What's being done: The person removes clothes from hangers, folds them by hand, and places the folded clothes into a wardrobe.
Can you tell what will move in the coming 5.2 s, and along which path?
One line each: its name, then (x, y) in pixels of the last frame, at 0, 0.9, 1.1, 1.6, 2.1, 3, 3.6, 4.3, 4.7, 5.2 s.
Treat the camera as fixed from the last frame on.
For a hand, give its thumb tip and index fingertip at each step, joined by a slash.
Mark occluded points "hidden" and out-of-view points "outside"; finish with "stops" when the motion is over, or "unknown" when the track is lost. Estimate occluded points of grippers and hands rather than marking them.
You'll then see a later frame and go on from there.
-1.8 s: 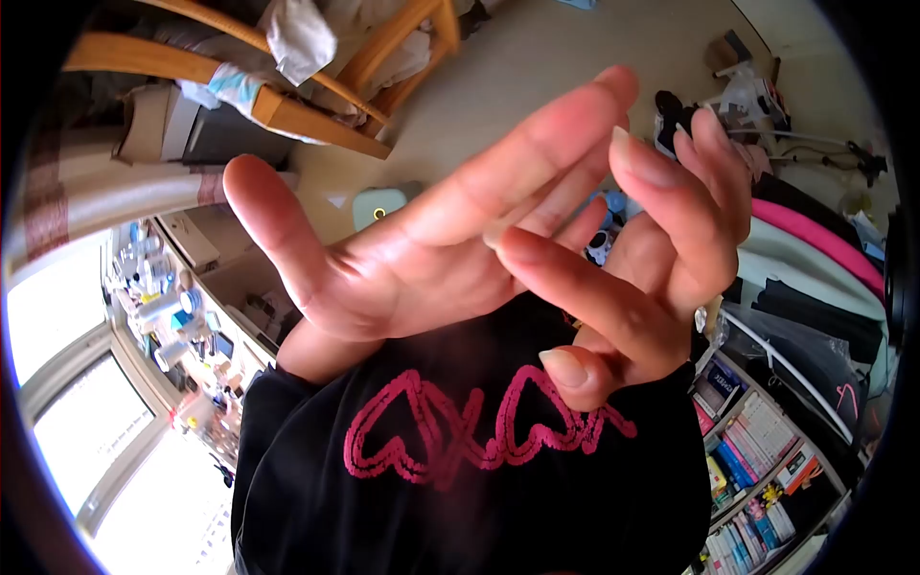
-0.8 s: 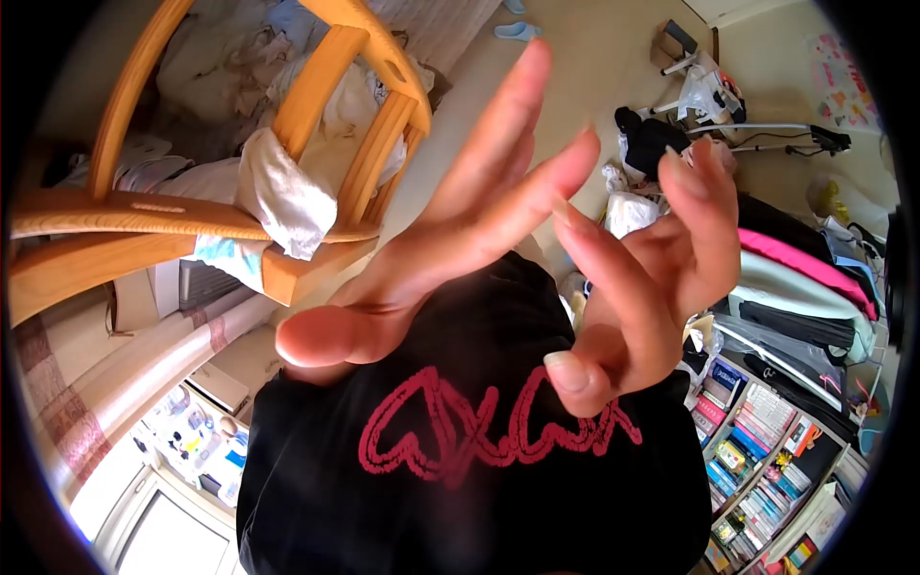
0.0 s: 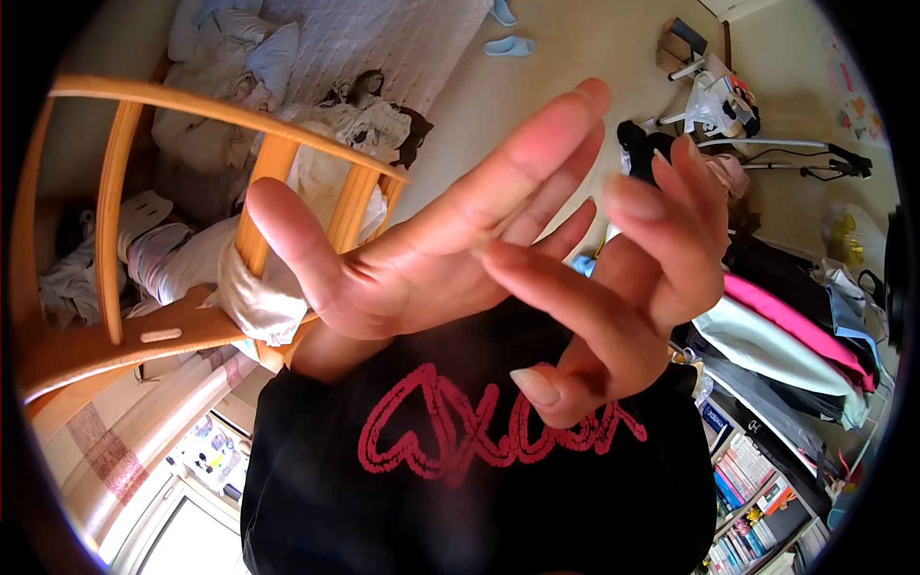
bunch of clothes on hangers: (359, 126) (359, 126) (359, 126) (359, 126) (359, 126) (326, 136) (328, 141) (328, 138) (331, 144) (307, 154)
left hand: (231, 214)/(584, 115) outside (618, 45)/outside (417, 4)/(413, 10) (295, 173)/(291, 181) (337, 110)/(321, 119) (325, 129)/(319, 134) (336, 120)/(322, 124) (340, 130)/(325, 128) (291, 144)/(274, 160)
right hand: (545, 372)/(533, 254) (621, 37)/(599, 3) outside (500, 4)/(506, 0) (582, 93)/(587, 97) (518, 77)/(522, 85) (522, 72)/(522, 81) (518, 80)/(520, 90) (527, 83)/(526, 92) (541, 76)/(540, 88)

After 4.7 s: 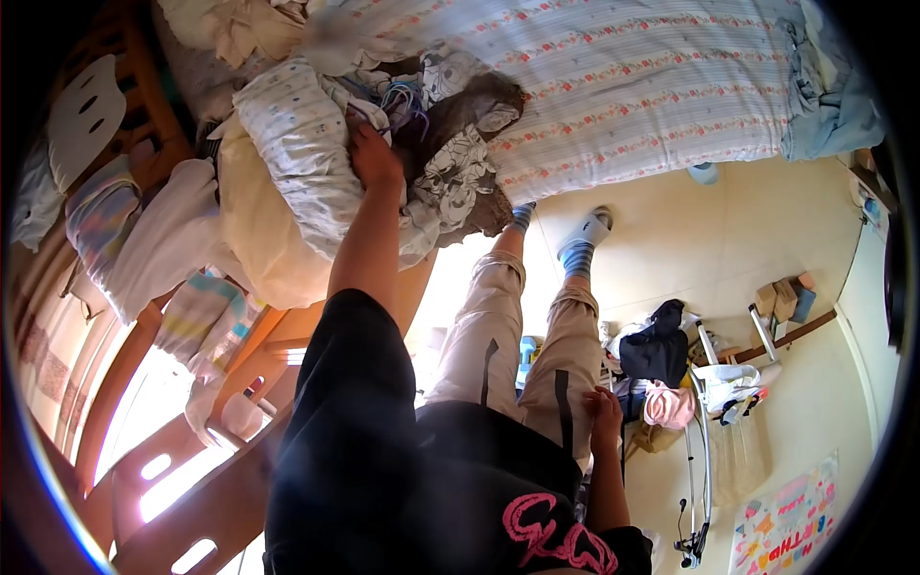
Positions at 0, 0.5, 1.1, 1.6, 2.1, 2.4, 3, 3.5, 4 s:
bunch of clothes on hangers: (367, 151) (312, 186) (267, 222) hidden hidden hidden hidden hidden hidden
white printed T-shirt: hidden (340, 206) (358, 265) hidden hidden hidden hidden hidden hidden
left hand: (392, 146)/(368, 132) (286, 183)/(255, 180) (213, 232)/(198, 206) unknown
right hand: (604, 394)/(596, 387) (618, 408)/(607, 400) (659, 416)/(652, 400) unknown

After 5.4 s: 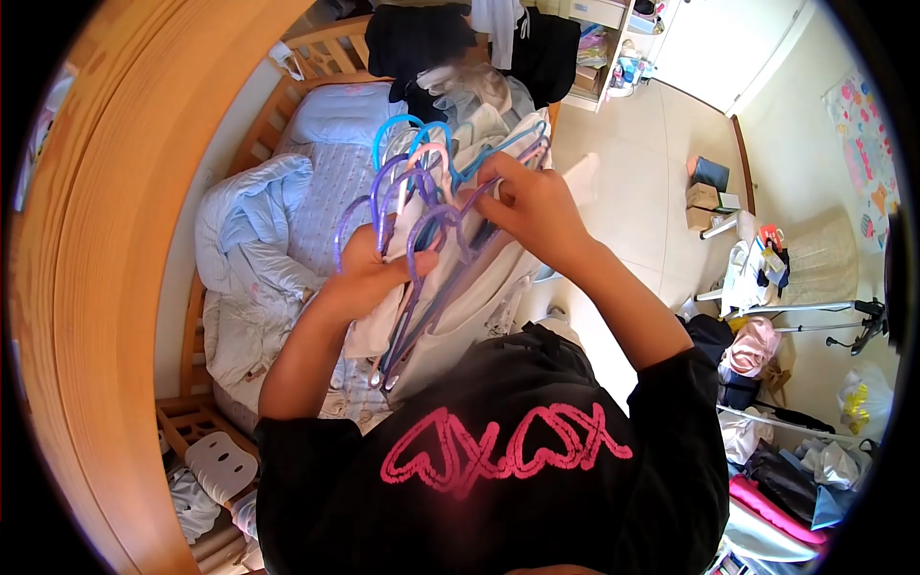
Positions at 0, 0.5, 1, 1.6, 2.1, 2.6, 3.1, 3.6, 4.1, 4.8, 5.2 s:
bunch of clothes on hangers: (417, 244) (424, 223) (391, 216) (364, 236) (285, 318) (293, 303) (316, 293) (289, 305) (299, 292) (287, 284) (344, 235)
white printed T-shirt: (496, 280) (549, 273) (532, 305) (486, 309) (480, 312) (480, 311) (468, 298) (473, 274) (467, 280) (431, 272) (449, 256)
dark purple hanger: hidden (562, 258) (595, 268) (547, 278) (548, 264) (558, 265) (539, 254) (523, 250) (520, 251) (447, 255) (421, 266)
pink towel on purple hanger: (460, 273) (508, 275) (528, 268) (497, 267) (488, 262) (491, 267) (479, 254) (460, 253) (460, 256) (411, 271) (413, 244)
left hand: (430, 266)/(431, 233) (390, 201)/(382, 201) (347, 196)/(344, 195) (302, 213)/(305, 215) (212, 319)/(217, 310) (255, 273)/(255, 276) (251, 289)/(256, 295) (242, 299)/(239, 295) (240, 300)/(243, 305) (247, 271)/(243, 305) (344, 231)/(340, 221)
right hand: (480, 204)/(490, 183) (566, 211)/(571, 195) (604, 202)/(611, 191) (540, 205)/(563, 208) (539, 189)/(556, 193) (556, 191)/(571, 198) (536, 184)/(553, 188) (517, 182)/(533, 185) (517, 180)/(532, 187) (425, 189)/(401, 165) (389, 181)/(374, 151)

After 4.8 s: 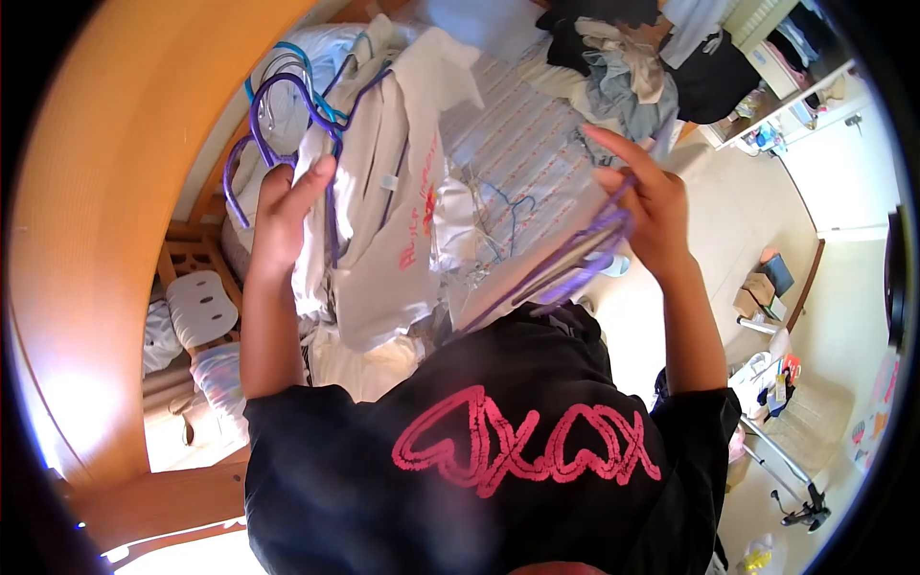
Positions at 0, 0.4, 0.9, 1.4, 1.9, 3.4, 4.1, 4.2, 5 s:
bunch of clothes on hangers: (374, 194) (504, 192) (650, 224) (679, 234) (755, 287) (830, 348) (836, 338) (841, 326) (853, 185)
white printed T-shirt: (561, 273) (604, 283) (677, 314) (702, 367) (732, 381) (798, 402) hidden hidden hidden
dark purple hanger: (589, 266) (569, 276) (659, 295) (721, 373) (742, 369) (807, 396) (823, 375) (824, 365) (846, 319)
pink towel on purple hanger: (539, 259) (575, 246) (653, 296) (714, 354) (733, 362) (807, 387) hidden hidden hidden
left hand: (326, 157)/(303, 197) (512, 191)/(504, 167) (659, 239)/(626, 234) (682, 189)/(643, 168) (763, 315)/(746, 283) (832, 362)/(823, 341) (845, 347)/(835, 333) (854, 334)/(841, 323) (854, 165)/(838, 148)
right hand: (602, 177)/(595, 135) (587, 154)/(594, 110) (714, 228)/(728, 218) (768, 307)/(770, 332) (776, 296)/(802, 271) (836, 357)/(840, 353) (831, 348)/(858, 329) (834, 344)/(861, 324) (861, 273)/(878, 274)

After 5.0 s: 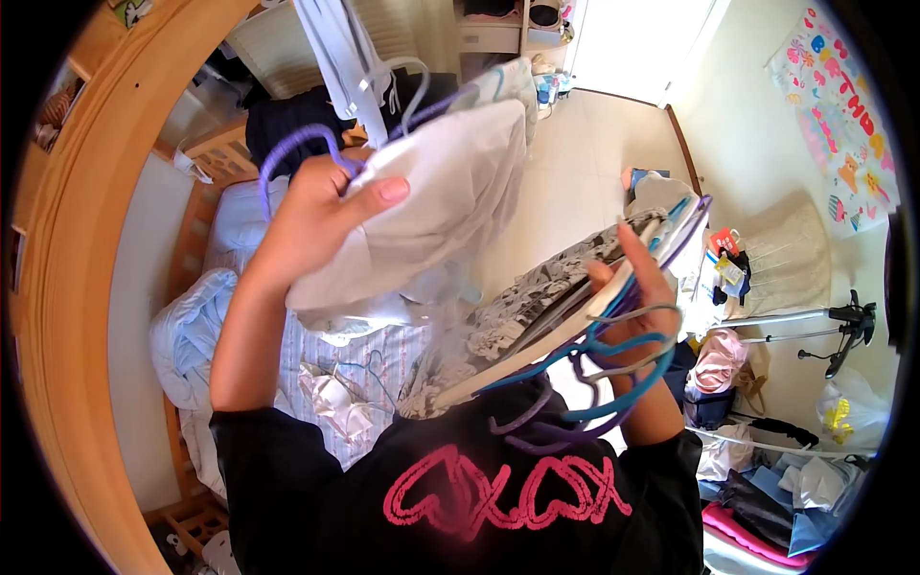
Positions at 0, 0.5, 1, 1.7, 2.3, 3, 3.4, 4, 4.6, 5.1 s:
bunch of clothes on hangers: (424, 216) (501, 265) (496, 285) (462, 269) (347, 287) (349, 320) (332, 301) (383, 327) stops
white printed T-shirt: hidden hidden hidden (468, 305) (370, 271) (325, 348) (343, 341) (324, 362) (281, 389) (279, 388)
dark purple hanger: (561, 381) (489, 333) (489, 325) (473, 286) (380, 297) (340, 328) (373, 294) (352, 315) (251, 364) (271, 407)
pink towel on purple hanger: hidden hidden hidden hidden (402, 288) (367, 317) (370, 302) (362, 293) (290, 310) (233, 179)
left hand: (402, 188)/(395, 181) (466, 284)/(447, 266) (424, 296)/(422, 276) (439, 301)/(436, 258) (311, 309)/(297, 277) (297, 363)/(284, 336) (268, 352)/(259, 332) (227, 335)/(272, 302) (246, 475)/(232, 463) (237, 498)/(225, 487)
right hand: (579, 265)/(617, 227) (500, 254)/(520, 196) (539, 257)/(554, 234) (493, 218)/(464, 179) (335, 224)/(339, 213) (302, 295)/(298, 274) (343, 236)/(351, 231) (337, 231)/(351, 233) (189, 262)/(217, 261) (86, 75)/(100, 68)

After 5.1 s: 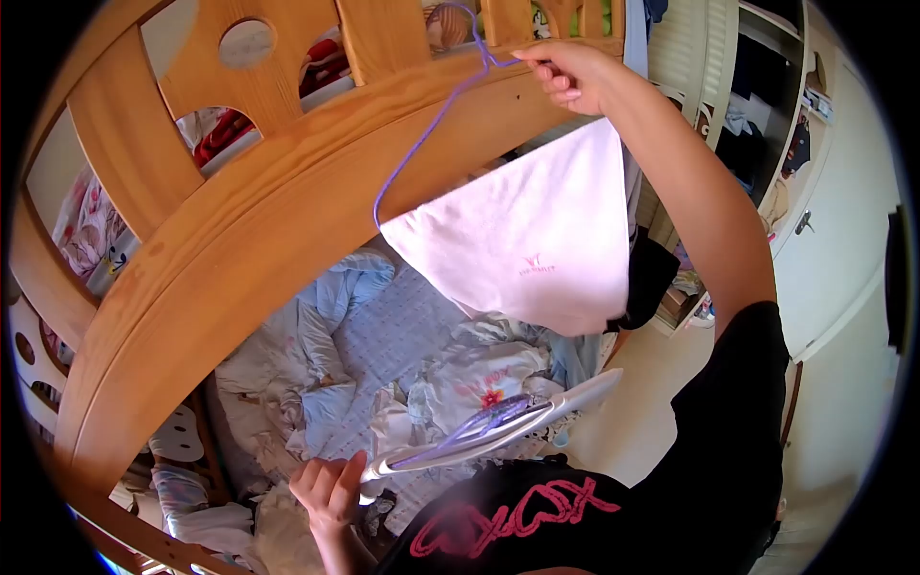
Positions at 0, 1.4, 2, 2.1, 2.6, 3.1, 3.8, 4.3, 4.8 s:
white printed T-shirt: (496, 428) (568, 365) (746, 385) (776, 383) (832, 370) (807, 330) (780, 241) (791, 237) (784, 232)
dark purple hanger: (474, 436) (597, 303) (774, 361) (801, 362) (841, 364) (830, 319) (826, 238) (830, 235) (777, 240)
pink towel on purple hanger: (525, 237) (466, 277) (466, 277) (466, 277) (466, 277) (466, 277) (466, 277) hidden hidden
left hand: (358, 471)/(356, 455) (457, 344)/(466, 327) (694, 328)/(696, 313) (735, 329)/(741, 310) (809, 348)/(814, 339) (784, 300)/(790, 289) (762, 219)/(759, 218) (785, 223)/(784, 220) (801, 218)/(802, 217)
right hand: (515, 46)/(537, 61) (669, 329)/(670, 320) (794, 403)/(801, 395) (815, 407)/(822, 399) (850, 379)/(856, 363) (838, 314)/(827, 320) (842, 243)/(841, 230) (843, 240)/(839, 235) (776, 251)/(771, 240)

